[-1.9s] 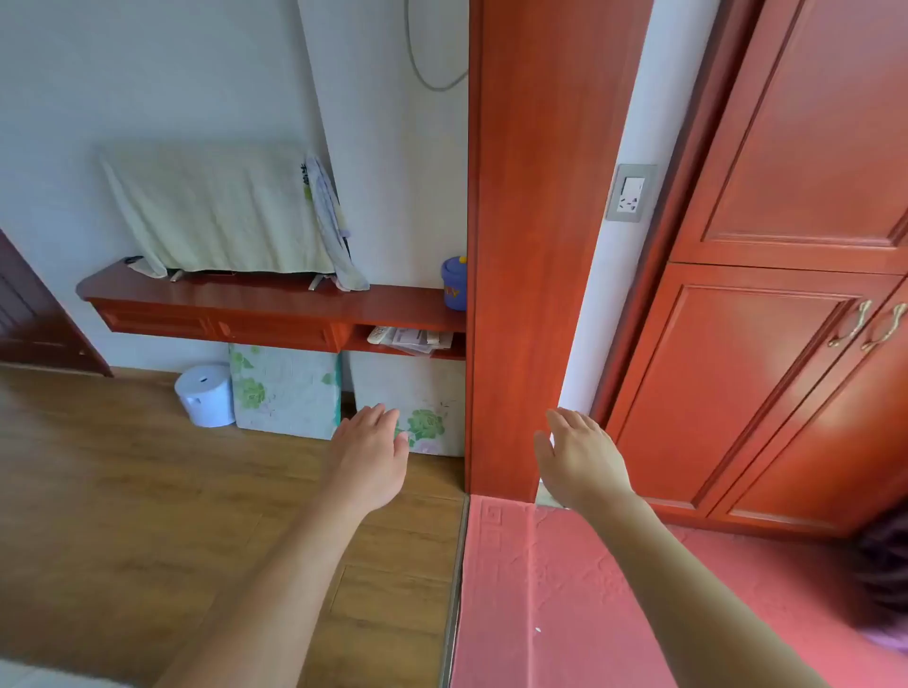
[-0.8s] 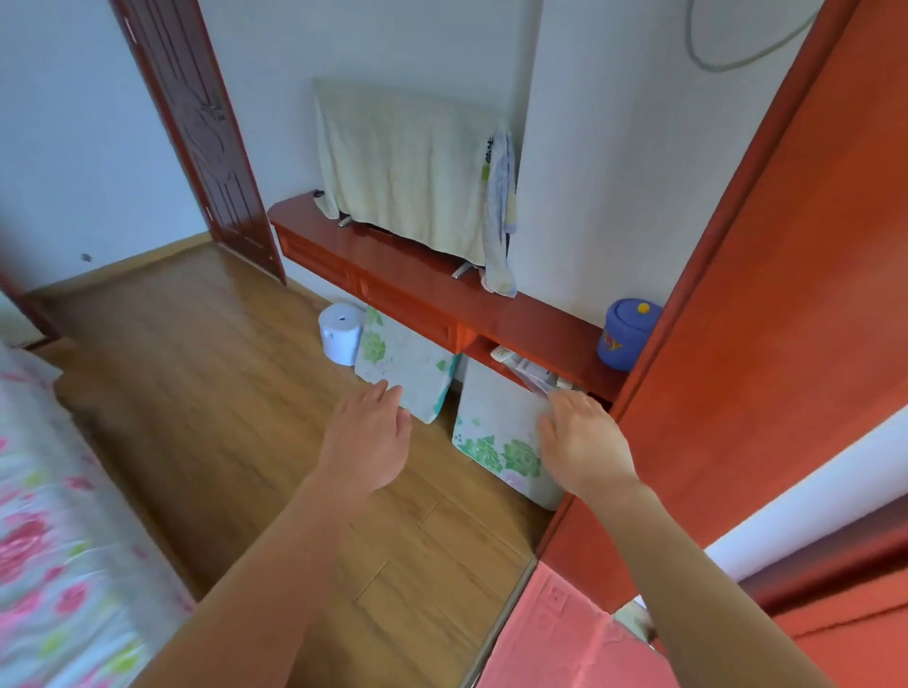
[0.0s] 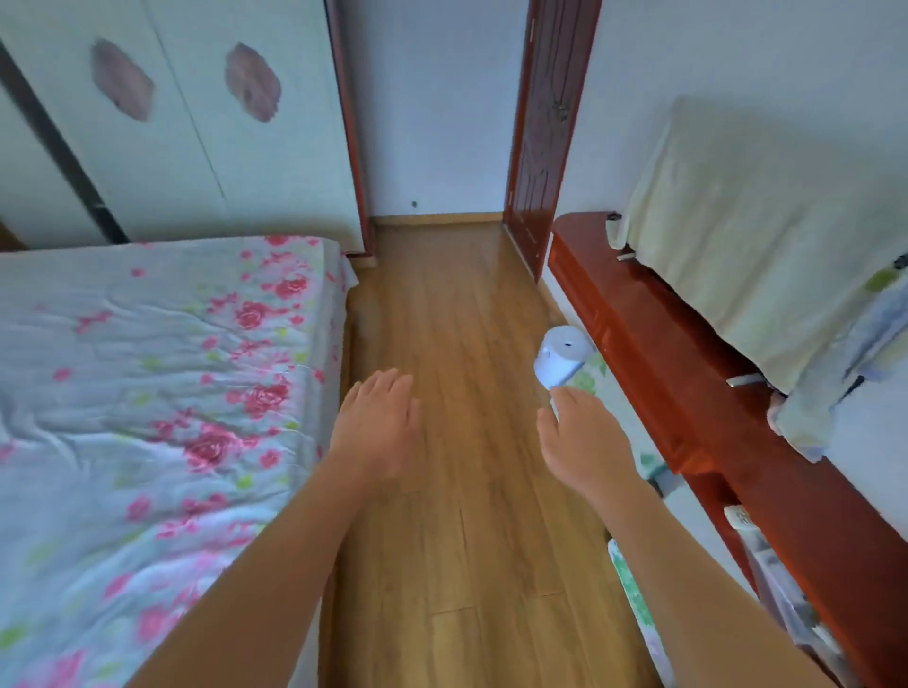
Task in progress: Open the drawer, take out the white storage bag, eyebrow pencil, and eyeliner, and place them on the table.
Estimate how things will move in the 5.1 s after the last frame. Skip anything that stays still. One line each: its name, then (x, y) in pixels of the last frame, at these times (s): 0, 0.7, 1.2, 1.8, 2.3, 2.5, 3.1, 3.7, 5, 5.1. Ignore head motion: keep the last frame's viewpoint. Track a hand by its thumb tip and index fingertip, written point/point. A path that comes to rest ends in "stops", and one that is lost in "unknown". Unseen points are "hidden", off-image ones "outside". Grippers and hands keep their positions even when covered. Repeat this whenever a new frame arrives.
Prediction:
left hand: (411, 397)/(407, 392) (346, 321)/(341, 313) (354, 242)/(349, 240) (363, 181)/(362, 182) (421, 149)/(422, 148) (451, 146)/(455, 147) (538, 168)/(549, 168) (570, 199)/(580, 201) (569, 279)/(562, 276) (571, 277)/(566, 277)
right hand: (546, 407)/(549, 407) (450, 313)/(457, 304) (436, 233)/(440, 234) (424, 182)/(431, 180) (475, 160)/(481, 170) (504, 159)/(509, 168) (564, 193)/(573, 203) (589, 224)/(604, 231) (579, 297)/(587, 324) (580, 298)/(588, 324)

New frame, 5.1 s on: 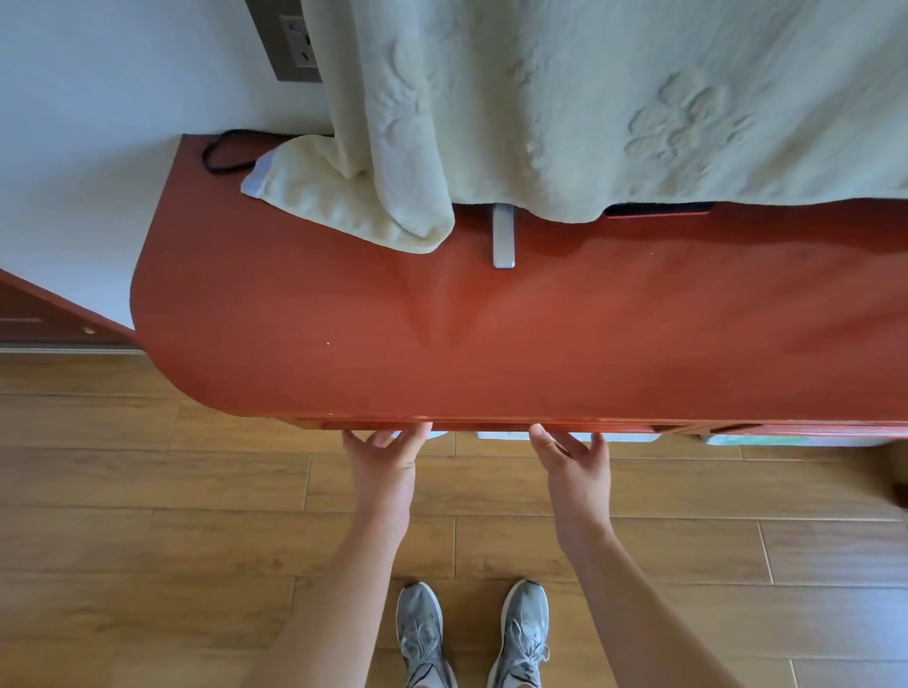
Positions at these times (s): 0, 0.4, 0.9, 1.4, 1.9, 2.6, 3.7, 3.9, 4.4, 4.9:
red wooden drawer: (490, 426) (490, 428) (497, 482) (503, 583) (502, 614) (502, 674) stops
left hand: (436, 419)/(375, 406) (435, 419)/(381, 403) (437, 495)/(364, 474) (423, 610)/(342, 580) (421, 640)/(341, 605) outside (395, 557)/(372, 459) (406, 502)/(390, 427) (393, 479)/(377, 442) (402, 495)/(349, 438)
right hand: (530, 426)/(585, 423) (530, 424)/(580, 418) (537, 497)/(591, 485) (545, 611)/(615, 595) (546, 644)/(608, 616) outside (594, 538)/(613, 421) (576, 454)/(582, 368) (525, 399)/(532, 336) (519, 402)/(531, 339)

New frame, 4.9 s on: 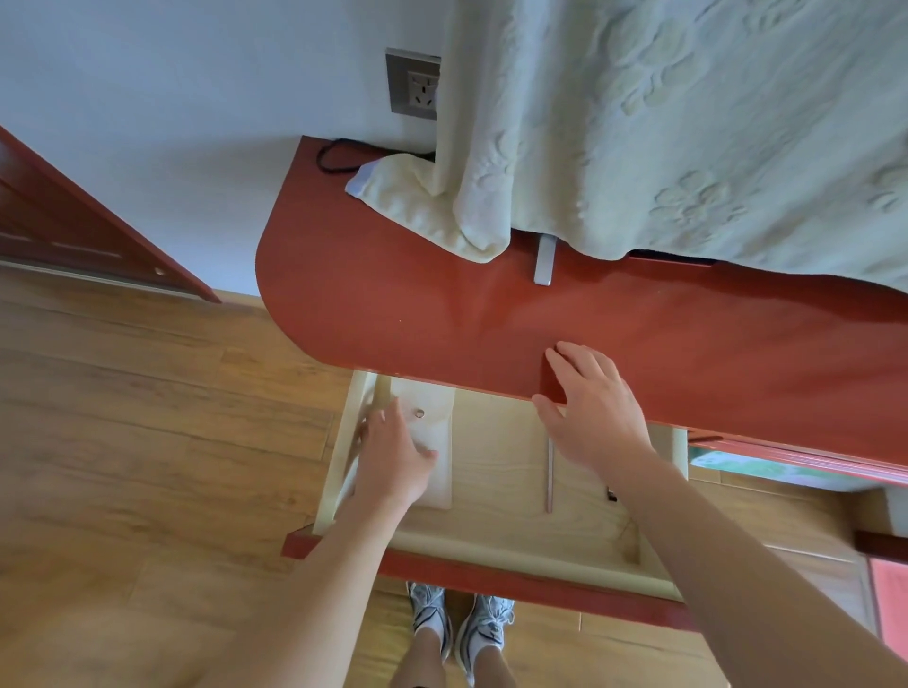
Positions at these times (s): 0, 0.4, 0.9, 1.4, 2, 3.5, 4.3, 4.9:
white storage pouch: (430, 441) (430, 441) (436, 446) (425, 475) (458, 400) (486, 320) (489, 314) (491, 312)
left hand: (433, 447)/(397, 397) (433, 454)/(397, 396) (440, 444)/(397, 396) (440, 483)/(395, 425) (470, 416)/(430, 344) (496, 343)/(484, 275) stops

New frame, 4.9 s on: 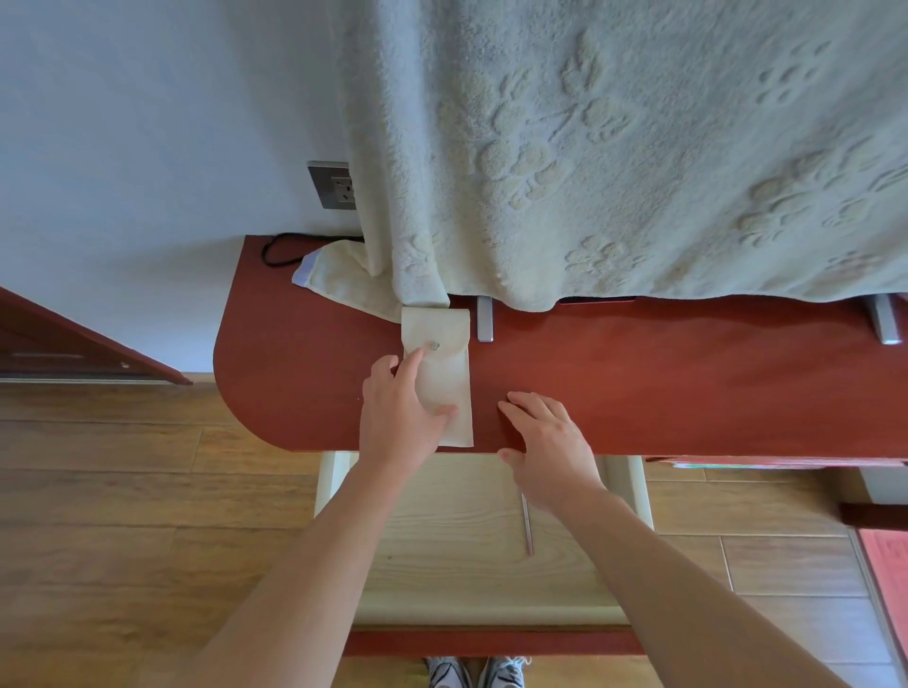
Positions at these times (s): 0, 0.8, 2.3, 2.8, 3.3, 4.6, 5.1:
thin silver-pink eyebrow pencil: (526, 519) (526, 519) (528, 487) (535, 523) (550, 508) (532, 377) (531, 377)
black eyeliner pen: (587, 521) (587, 521) (571, 488) (588, 511) (609, 497) (575, 366) (572, 366)
left hand: (453, 405)/(425, 343) (533, 508)/(513, 466) (515, 511)/(524, 515) (529, 530)/(534, 513) (543, 510)/(551, 477) (539, 371)/(527, 349) (538, 372)/(527, 346)
right hand: (503, 443)/(503, 394) (583, 499)/(592, 466) (573, 502)/(570, 488) (590, 528)/(592, 536) (614, 516)/(607, 517) (575, 377)/(582, 355) (569, 376)/(578, 354)

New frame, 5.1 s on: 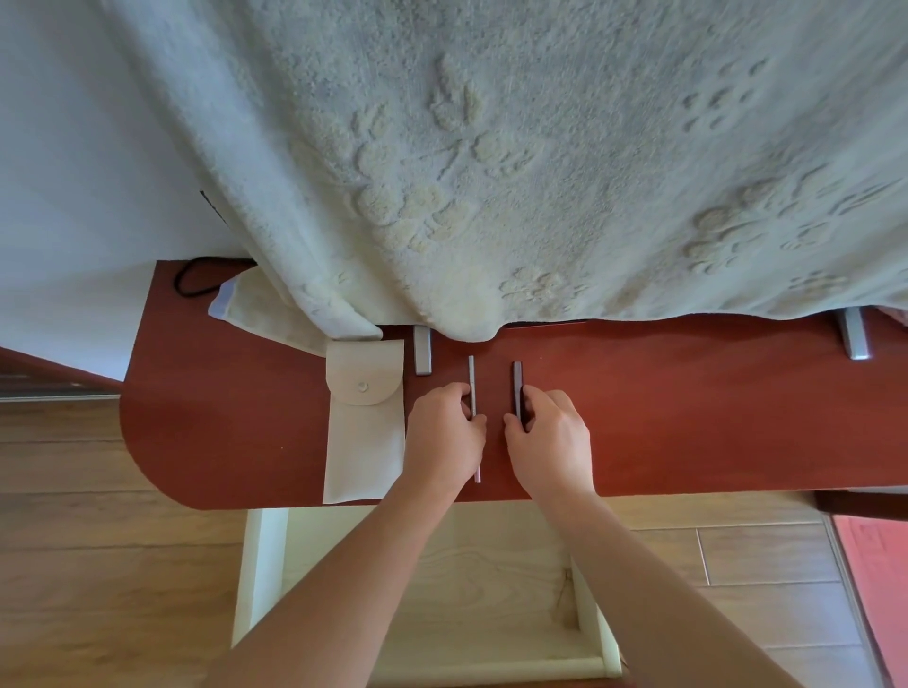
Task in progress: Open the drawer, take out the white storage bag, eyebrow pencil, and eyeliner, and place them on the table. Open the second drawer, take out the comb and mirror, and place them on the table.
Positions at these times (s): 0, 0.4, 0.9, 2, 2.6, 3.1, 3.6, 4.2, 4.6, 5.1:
red wooden drawer: (433, 655) (433, 655) (433, 655) (433, 655) (433, 655) (431, 649) (432, 602) (430, 541) (430, 529) (428, 494)
left hand: (480, 409)/(470, 379) (483, 410)/(471, 378) (481, 410)/(463, 374) (443, 572)/(423, 492) outside/(361, 654) outside/(337, 684) (337, 652)/(340, 621) (345, 574)/(299, 492) (346, 550)/(305, 475) (344, 508)/(304, 484)
right hand: (514, 412)/(525, 385) (513, 414)/(523, 388) (511, 413)/(533, 381) (506, 565)/(531, 483) outside/(489, 650) outside/(497, 684) (501, 652)/(495, 623) (491, 569)/(506, 494) (484, 547)/(530, 460) (503, 502)/(528, 467)

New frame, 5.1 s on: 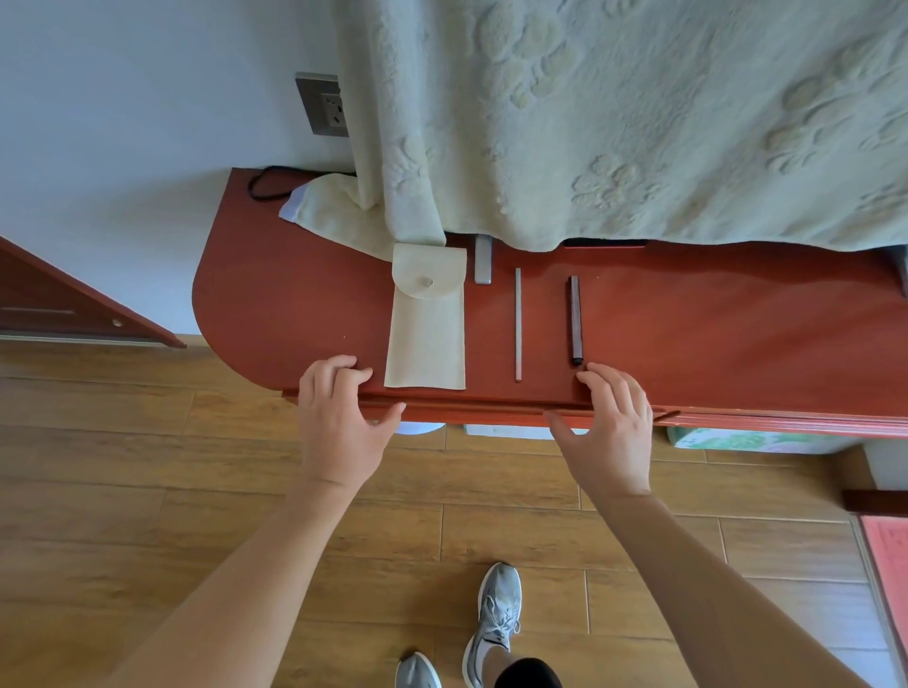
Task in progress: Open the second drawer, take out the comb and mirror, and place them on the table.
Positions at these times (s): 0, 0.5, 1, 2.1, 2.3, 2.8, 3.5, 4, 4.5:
red wooden drawer: (471, 416) (477, 409) (476, 409) (491, 413) stops
left hand: (398, 405)/(363, 375) (396, 394)/(362, 375) (396, 396)/(363, 378) (428, 332)/(381, 257) (419, 309)/(369, 237) (262, 272)/(283, 245) (771, 394)/(676, 380) outside outside
right hand: (554, 411)/(583, 376) (556, 399)/(582, 377) (555, 402)/(581, 376) (603, 347)/(637, 278) (632, 316)/(652, 243) (690, 333)/(681, 261) outside outside outside

